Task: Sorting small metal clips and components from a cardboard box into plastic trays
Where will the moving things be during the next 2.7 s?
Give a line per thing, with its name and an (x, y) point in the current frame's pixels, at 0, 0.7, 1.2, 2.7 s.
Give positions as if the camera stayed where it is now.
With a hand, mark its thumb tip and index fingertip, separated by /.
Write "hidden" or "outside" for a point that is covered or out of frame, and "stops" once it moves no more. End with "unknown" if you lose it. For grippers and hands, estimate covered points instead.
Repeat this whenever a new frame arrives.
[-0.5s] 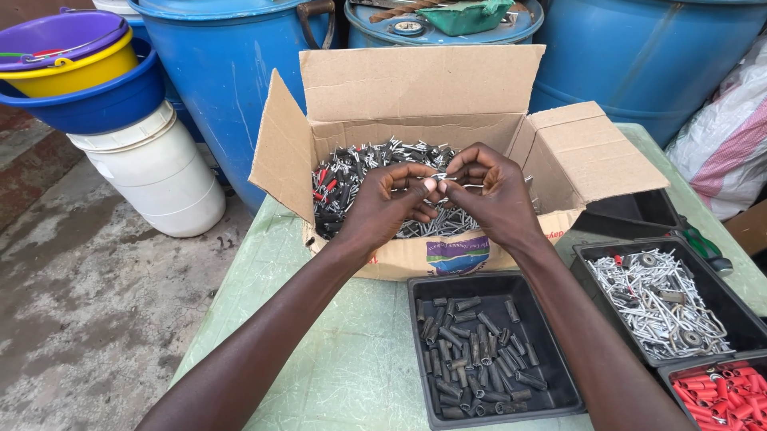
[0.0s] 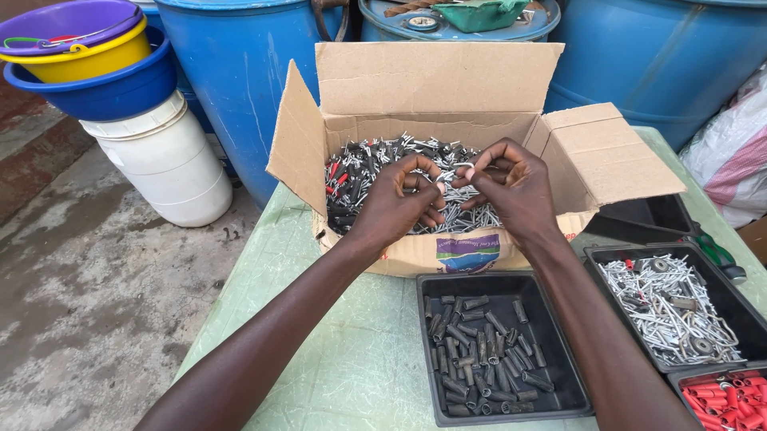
small metal clip: (463, 175) (449, 180) (479, 162) (463, 173)
small black sleeved component: (425, 184) (427, 184) (421, 181) (442, 174)
left hand: (442, 188)/(443, 177) (445, 190)/(446, 183) (439, 184)/(440, 180) (456, 177)/(453, 159)
right hand: (465, 174)/(474, 170) (450, 185)/(446, 175) (483, 163)/(481, 155) (464, 168)/(456, 165)

